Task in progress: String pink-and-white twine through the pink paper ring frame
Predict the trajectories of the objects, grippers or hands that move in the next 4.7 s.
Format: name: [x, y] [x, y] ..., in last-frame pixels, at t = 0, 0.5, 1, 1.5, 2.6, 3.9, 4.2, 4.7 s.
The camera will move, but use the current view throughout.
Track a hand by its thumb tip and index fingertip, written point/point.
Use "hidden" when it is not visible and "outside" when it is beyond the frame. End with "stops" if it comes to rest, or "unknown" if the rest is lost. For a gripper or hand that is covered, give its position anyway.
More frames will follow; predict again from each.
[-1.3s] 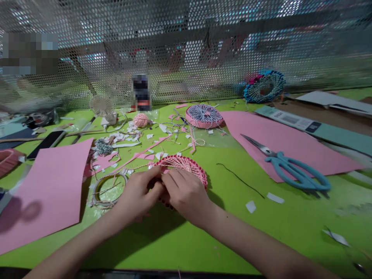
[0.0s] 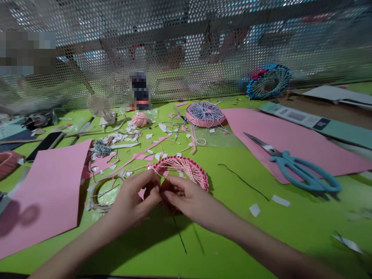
length of pink-and-white twine: [160, 178] [161, 183] [161, 184] [164, 173] [154, 176] [201, 142] [194, 139] [203, 127]
thin dark wire needle: [178, 229] [185, 223] [193, 217] [202, 210] hidden hidden hidden [216, 141]
left hand: [155, 186]/[157, 192] [157, 183]/[163, 184] [159, 183]/[163, 185] [154, 172]/[157, 155] [119, 205]/[125, 197] [107, 158]/[109, 153] [113, 161]/[115, 154] [186, 138]/[188, 142]
right hand: [163, 193]/[161, 196] [166, 190]/[163, 199] [169, 200]/[162, 206] [174, 172]/[173, 180] [171, 181]/[167, 184] [210, 144]/[207, 145] [201, 138]/[199, 142] [214, 117]/[213, 121]

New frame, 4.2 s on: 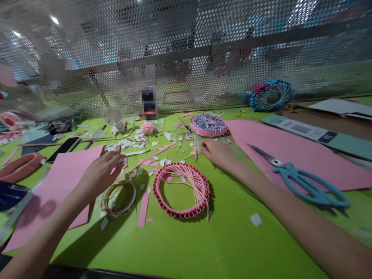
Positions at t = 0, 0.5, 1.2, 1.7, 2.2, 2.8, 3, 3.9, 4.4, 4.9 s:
length of pink-and-white twine: [196, 147] [204, 136] [225, 138] [209, 149] [177, 172] [226, 173] [206, 174] [219, 118] [219, 145] [204, 156]
thin dark wire needle: hidden [217, 149] [231, 143] hidden hidden hidden hidden hidden hidden hidden
left hand: [123, 164]/[126, 158] [189, 145]/[190, 149] [119, 159]/[123, 159] [135, 169]/[137, 175] [164, 185]/[163, 195] [115, 160]/[115, 163] [145, 172]/[145, 176] [154, 180]/[154, 187] [172, 182]/[171, 191] [171, 180]/[170, 188]
right hand: [204, 146]/[202, 150] [214, 128]/[213, 131] [238, 128]/[235, 129] [223, 134]/[212, 133] [180, 168]/[183, 175] [244, 168]/[246, 173] [214, 167]/[207, 157] [223, 104]/[208, 104] [222, 121]/[191, 131] [209, 147]/[175, 158]

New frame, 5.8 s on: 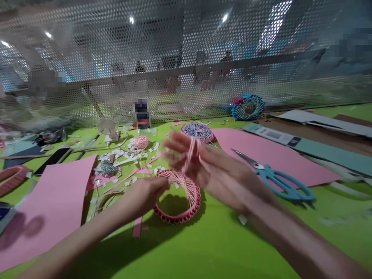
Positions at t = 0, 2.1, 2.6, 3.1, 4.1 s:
length of pink-and-white twine: [192, 151] [179, 214] [183, 145] [180, 148] [185, 137]
left hand: [163, 184]/[163, 193] [159, 178]/[161, 184] [162, 174]/[163, 181] unknown
right hand: [195, 154]/[171, 157] [184, 209]/[170, 205] [181, 170]/[169, 167] [192, 146]/[165, 161] [186, 149]/[170, 151]

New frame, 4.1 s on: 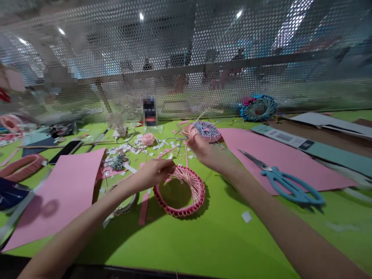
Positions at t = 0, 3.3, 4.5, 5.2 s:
pink-and-white twine ball: [148, 139] hidden [152, 163] [131, 164]
length of pink-and-white twine: [192, 133] [180, 120] [201, 153] [228, 149]
left hand: [169, 163]/[168, 169] [161, 161]/[160, 167] [156, 160]/[156, 163] [123, 152]/[131, 144]
right hand: [193, 143]/[176, 146] [184, 120]/[169, 121] [189, 154]/[202, 159] [218, 144]/[224, 155]

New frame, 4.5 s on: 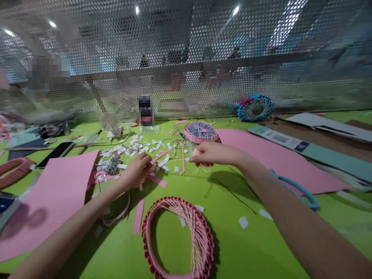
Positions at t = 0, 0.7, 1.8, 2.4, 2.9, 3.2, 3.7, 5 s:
pink-and-white twine ball: [148, 167] [125, 172] stops
length of pink-and-white twine: [198, 157] [227, 153] [212, 166] [187, 158] [187, 156] [194, 156] [195, 162] [232, 167]
left hand: [152, 164]/[152, 166] [117, 156]/[126, 147] [154, 165]/[154, 166] [191, 161]/[188, 157] [191, 153]/[189, 152] [195, 154]/[193, 154] [194, 163]/[196, 161] [179, 159]/[175, 163]
right hand: [187, 158]/[200, 163] [217, 148]/[222, 159] [214, 165]/[214, 171] [190, 169]/[181, 163] [185, 168]/[181, 157] [195, 167]/[188, 158] [194, 160]/[188, 149] [179, 161]/[172, 160]

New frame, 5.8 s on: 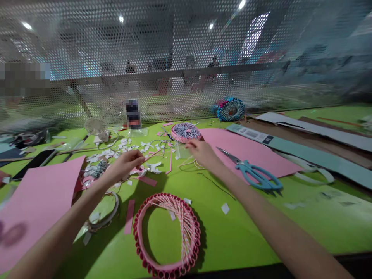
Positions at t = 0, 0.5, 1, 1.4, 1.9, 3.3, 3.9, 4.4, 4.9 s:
blue-handled scissors: [247, 167] [246, 168] [252, 155] [183, 200] [176, 203] [167, 193] [173, 200] [167, 209] [165, 205]
length of pink-and-white twine: [189, 164] [206, 161] [204, 162] [203, 162] [202, 161] [202, 159] [201, 160] stops
left hand: [146, 159]/[143, 163] [139, 155]/[138, 160] [135, 154]/[131, 158] [137, 155]/[134, 157] [139, 158]/[138, 157] [143, 163]/[145, 166] [140, 161]/[140, 170] [124, 154]/[125, 162] [130, 159]/[132, 166]
right hand: [187, 144]/[184, 148] [250, 175]/[251, 180] [250, 168]/[255, 165] [196, 211]/[187, 216] [184, 212]/[179, 219] [168, 194]/[169, 209] [176, 211]/[172, 214] [167, 205]/[170, 222] [164, 202]/[172, 220]

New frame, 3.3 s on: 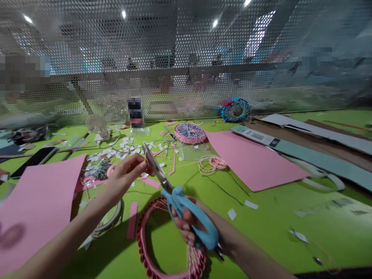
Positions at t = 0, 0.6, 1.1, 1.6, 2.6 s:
blue-handled scissors: [177, 200] [182, 208] [176, 218] [173, 214] [292, 160]
left hand: [148, 165]/[150, 169] [146, 163]/[145, 173] [129, 156]/[130, 164] [135, 161]/[137, 169] [161, 194]/[156, 206]
right hand: [176, 200]/[176, 216] [186, 219]/[180, 221] [175, 211]/[177, 229] [171, 208]/[179, 228] [297, 161]/[239, 179]

